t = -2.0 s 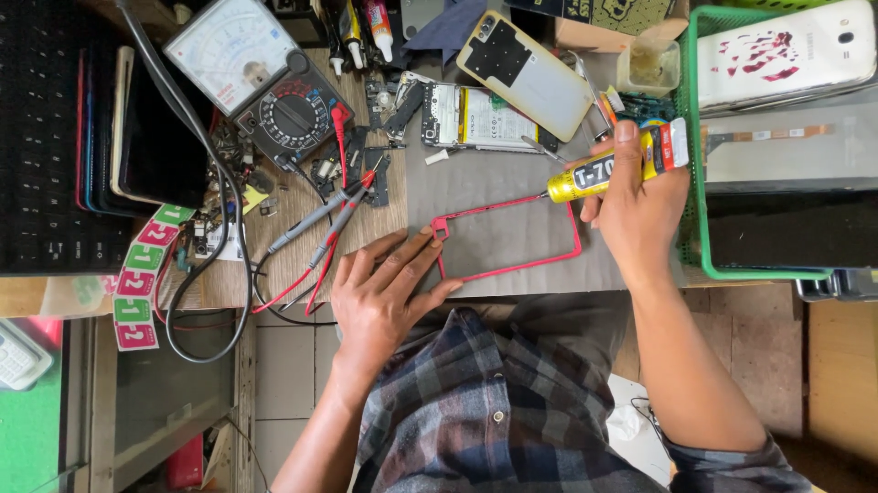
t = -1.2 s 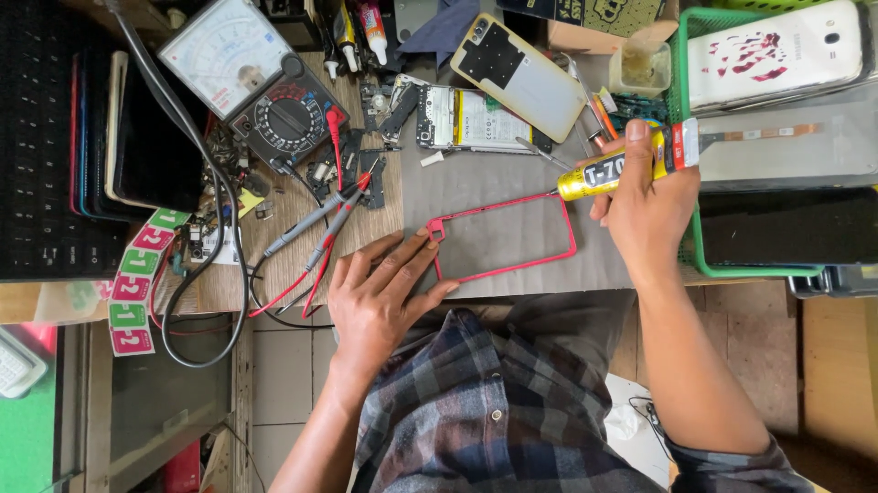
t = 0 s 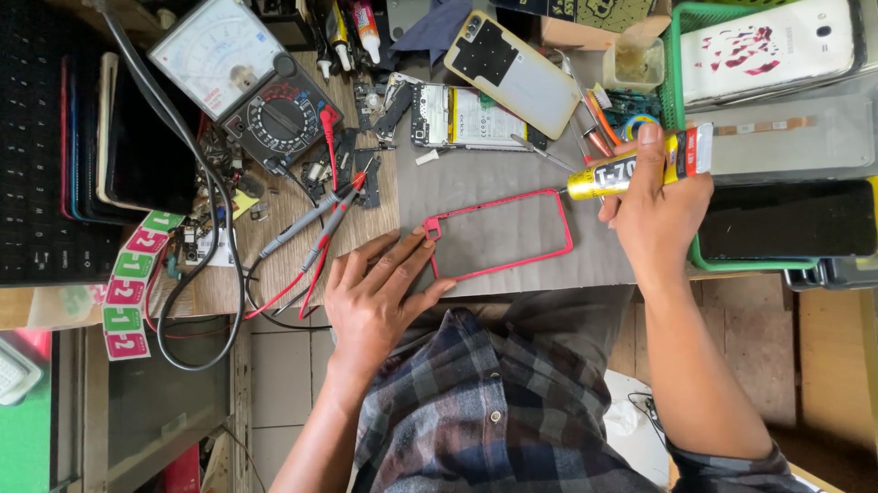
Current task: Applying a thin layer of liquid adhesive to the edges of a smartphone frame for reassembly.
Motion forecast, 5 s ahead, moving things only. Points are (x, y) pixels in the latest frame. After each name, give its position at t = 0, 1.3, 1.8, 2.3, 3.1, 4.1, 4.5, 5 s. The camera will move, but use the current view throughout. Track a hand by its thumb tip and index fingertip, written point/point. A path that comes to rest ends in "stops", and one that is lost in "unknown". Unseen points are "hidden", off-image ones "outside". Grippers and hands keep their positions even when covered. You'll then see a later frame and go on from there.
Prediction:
yellow T-7000 glue tube: (638, 167) (644, 194) (645, 202) (648, 201) (652, 220) (657, 241) (655, 247) (635, 273)
right hand: (649, 127)/(612, 154) (654, 159)/(622, 177) (660, 169)/(625, 186) (661, 166)/(627, 182) (662, 186)/(629, 202) (668, 205)/(654, 223) (666, 211)/(657, 232) (643, 243)/(621, 246)

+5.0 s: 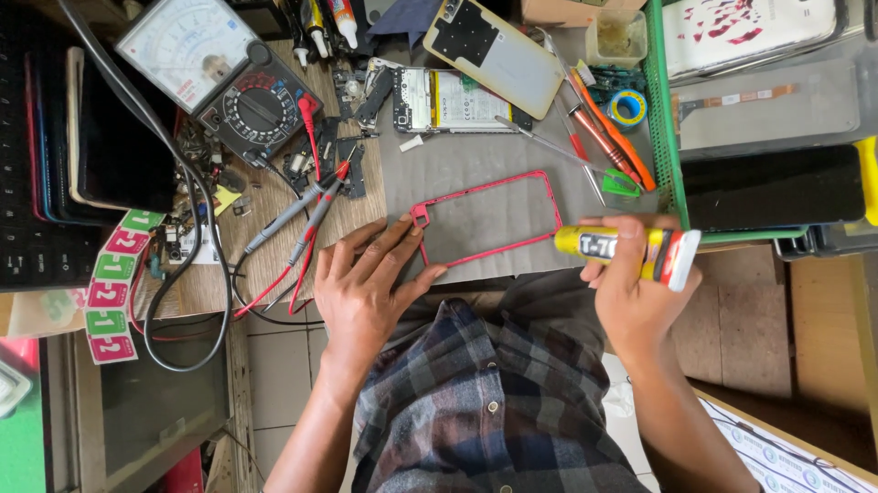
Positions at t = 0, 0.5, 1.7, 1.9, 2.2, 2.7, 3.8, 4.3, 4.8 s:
yellow T-7000 glue tube: (626, 249) (625, 280) (595, 184) (578, 187) (605, 210) (605, 228) (514, 171) (492, 172) (490, 171)
red smartphone frame: (488, 220) (488, 220) (480, 222) (485, 221) (494, 207) (468, 232) (500, 233) stops
left hand: (444, 260)/(419, 233) (440, 270)/(405, 235) (404, 247)/(396, 237) (430, 244)/(402, 245) (436, 178)/(420, 166) (516, 309)/(420, 228) (447, 285)/(415, 219) stops
right hand: (633, 219)/(611, 223) (645, 262)/(614, 262) (610, 163)/(599, 162) (593, 165)/(579, 164) (622, 190)/(595, 189) (645, 200)/(594, 208) (511, 144)/(511, 146) (471, 135)/(486, 141) (468, 136)/(486, 145)

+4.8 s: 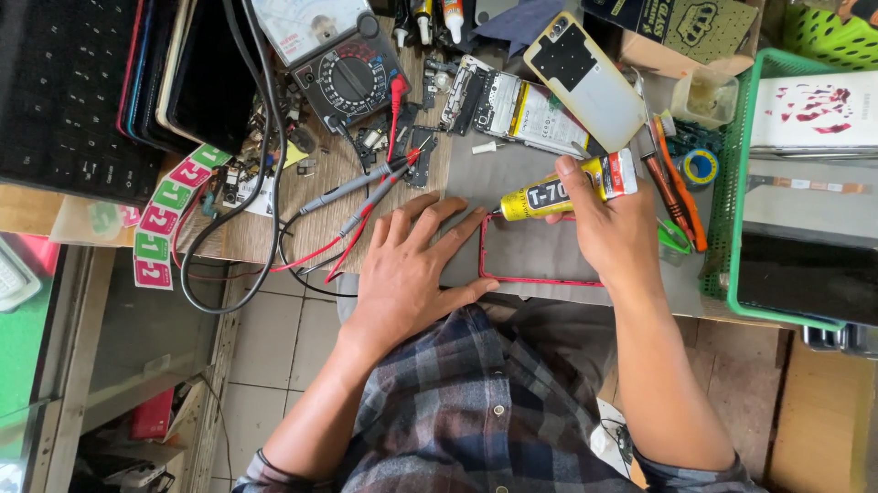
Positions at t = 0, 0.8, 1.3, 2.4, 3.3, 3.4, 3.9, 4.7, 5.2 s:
yellow T-7000 glue tube: (567, 189) (573, 192) (579, 191) (590, 192) (599, 193) (600, 193) (607, 196) (620, 199) (628, 199)
right hand: (560, 150)/(565, 163) (562, 149)/(564, 168) (569, 152)/(570, 176) (582, 156)/(581, 177) (590, 157)/(585, 190) (592, 157)/(586, 191) (599, 160)/(597, 193) (615, 169)/(615, 191) (621, 168)/(616, 195)

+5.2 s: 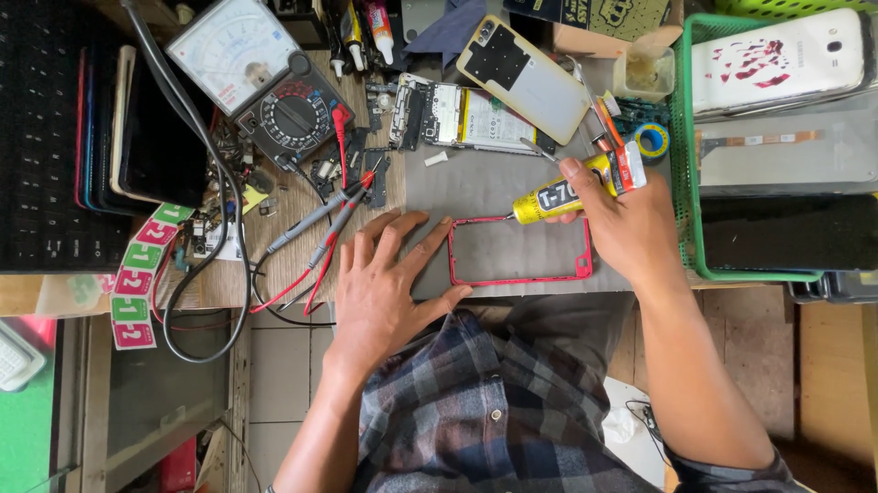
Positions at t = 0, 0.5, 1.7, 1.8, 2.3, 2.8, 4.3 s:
yellow T-7000 glue tube: (578, 188) (589, 190) (608, 192) (608, 192) (621, 192) (630, 193) (649, 196)
right hand: (563, 159)/(568, 185) (574, 156)/(579, 182) (585, 155)/(597, 187) (588, 155)/(598, 187) (594, 153)/(609, 184) (608, 160)/(617, 180) (639, 171)/(645, 193)

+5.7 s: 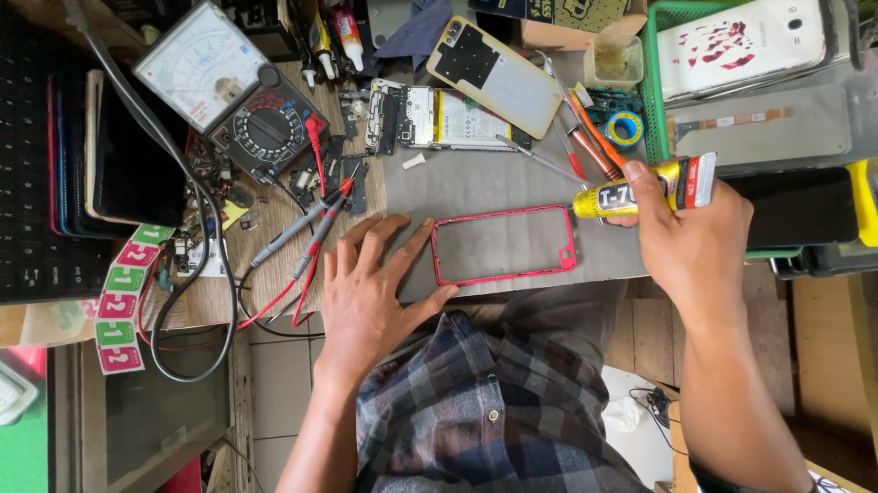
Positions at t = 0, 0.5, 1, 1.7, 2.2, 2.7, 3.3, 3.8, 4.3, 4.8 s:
yellow T-7000 glue tube: (643, 192) (644, 200) (646, 214) (648, 232) (650, 244) (651, 256) (662, 338) (505, 351) (353, 327) (378, 273)
left hand: (453, 283)/(428, 224) (453, 283)/(428, 225) (453, 285)/(428, 225) (451, 286)/(428, 226) (451, 287)/(428, 227) (450, 288)/(427, 228) (451, 292)/(424, 232) (445, 419)/(423, 316) (342, 295)/(363, 288) (382, 257)/(405, 250)
right hand: (633, 166)/(628, 195) (632, 176)/(633, 205) (634, 190)/(638, 222) (639, 208)/(647, 236) (640, 220)/(647, 241) (643, 232)/(656, 250) (647, 312)/(633, 321) (530, 356)/(488, 333) (435, 181)/(422, 160) (422, 185)/(408, 167)

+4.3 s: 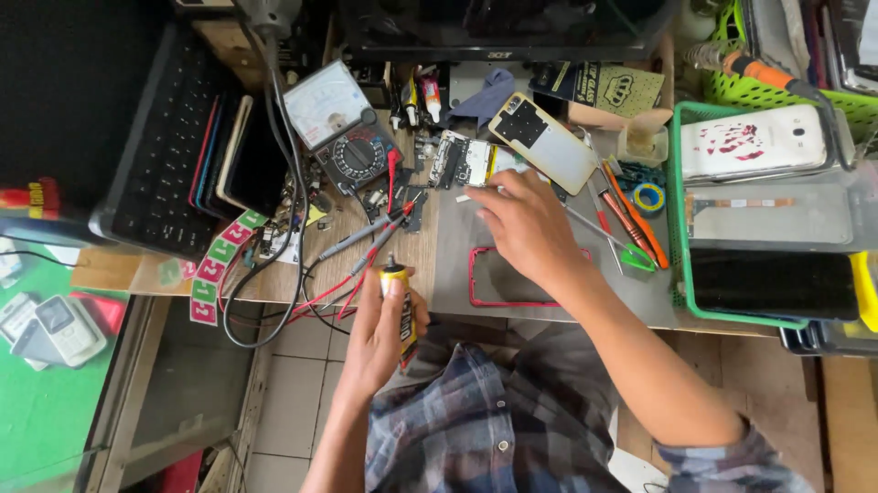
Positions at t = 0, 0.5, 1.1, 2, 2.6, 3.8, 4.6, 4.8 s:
yellow T-7000 glue tube: (399, 315) (427, 276) (430, 271) (445, 351) (431, 390) (434, 80) (378, 73) (373, 68)
small white glue cap: (464, 197) (467, 204) (461, 217) (478, 309) (491, 378) hidden hidden hidden
left hand: (397, 285)/(412, 287) (433, 262)/(451, 263) (443, 263)/(450, 277) (465, 352)/(457, 355) (466, 365)/(480, 410) (461, 232)/(449, 232) (464, 230)/(459, 234) (450, 231)/(447, 226)
right hand: (483, 214)/(475, 197) (474, 213)/(465, 198) (463, 217)/(464, 209) (460, 321)/(500, 324) (490, 369)/(502, 372) (446, 100)/(458, 116) (385, 87)/(407, 98) (376, 82)/(409, 108)

